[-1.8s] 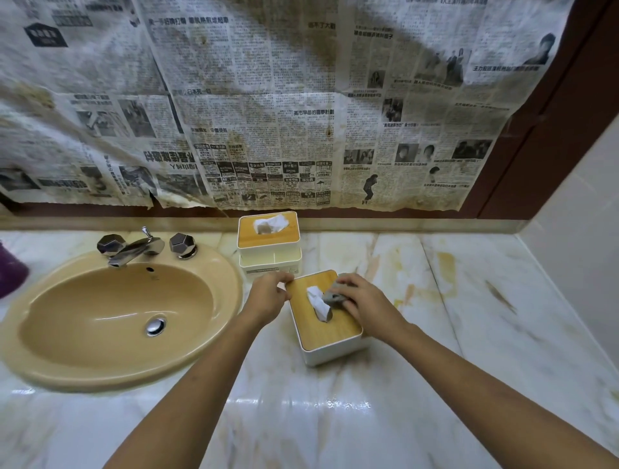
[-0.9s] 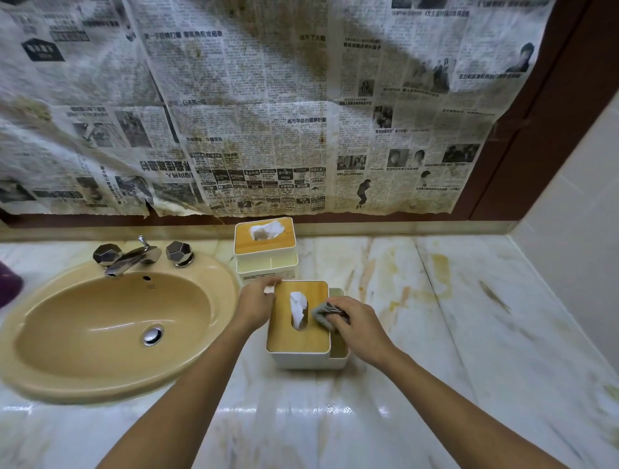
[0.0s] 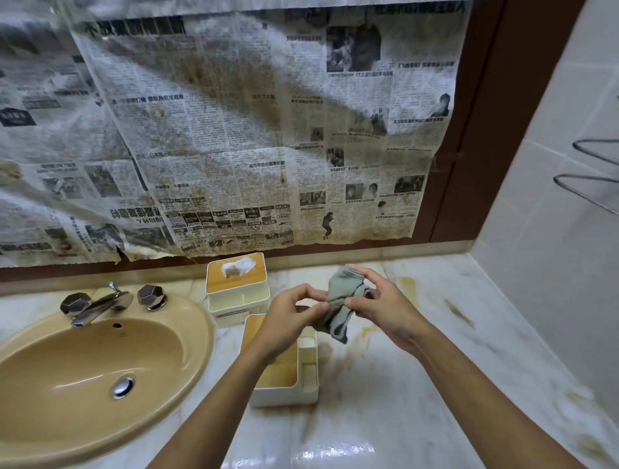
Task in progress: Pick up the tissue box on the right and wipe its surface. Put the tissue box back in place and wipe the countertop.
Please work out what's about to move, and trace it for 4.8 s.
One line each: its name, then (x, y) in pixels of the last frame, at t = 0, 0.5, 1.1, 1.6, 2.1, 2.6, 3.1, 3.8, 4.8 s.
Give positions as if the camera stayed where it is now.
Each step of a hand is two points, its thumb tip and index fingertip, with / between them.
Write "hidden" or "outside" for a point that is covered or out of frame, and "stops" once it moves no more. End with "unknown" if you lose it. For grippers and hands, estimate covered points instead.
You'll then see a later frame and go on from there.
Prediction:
gray-green cleaning cloth: (341, 302) (355, 298) (359, 336) (352, 319) (407, 313) (399, 324) (391, 275) (374, 290) (367, 339)
left hand: (328, 304)/(325, 304) (344, 288)/(343, 286) (328, 301)/(331, 298) (324, 305)/(332, 282) (330, 302)/(334, 281) (338, 300)/(336, 280) (339, 301)/(337, 278) (338, 302)/(337, 279) (336, 295)/(333, 279)
right hand: (344, 303)/(344, 269) (377, 292)/(368, 260) (388, 324)/(384, 309) (341, 323)/(335, 305) (386, 309)/(400, 292) (383, 325)/(382, 309) (378, 274)/(377, 263) (363, 296)/(359, 281) (361, 349)/(348, 328)

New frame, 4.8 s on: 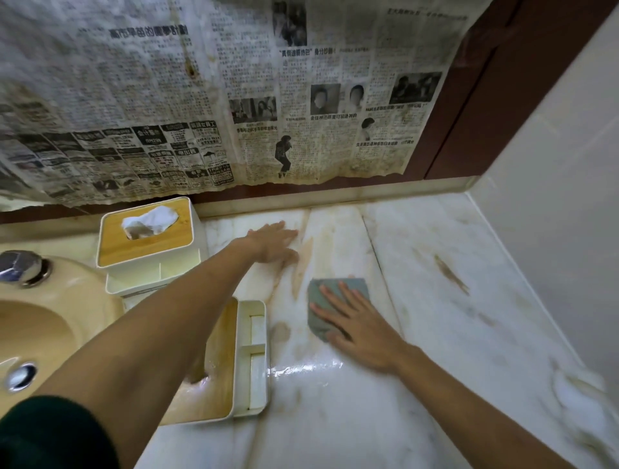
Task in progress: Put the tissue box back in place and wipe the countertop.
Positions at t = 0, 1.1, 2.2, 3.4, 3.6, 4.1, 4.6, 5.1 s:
white tissue box with wooden lid: (218, 363) (216, 353) (251, 320) (364, 216) stops
gray-green cleaning cloth: (337, 307) (336, 348) (336, 348) (336, 348) (336, 348) (336, 348) (324, 339) (273, 380)
left hand: (297, 254)/(295, 230) (187, 440)/(168, 307) (188, 316)/(203, 316) (322, 209)/(326, 200) (324, 207)/(328, 199) (329, 312)/(312, 304) (312, 343)/(301, 335) (240, 387)/(243, 376)
right hand: (327, 331)/(312, 302) (227, 306)/(224, 293) (297, 299)/(296, 326) (405, 196)/(403, 216) (403, 194)/(396, 213) (391, 284)/(398, 277) (335, 344)/(346, 329) (278, 405)/(295, 387)

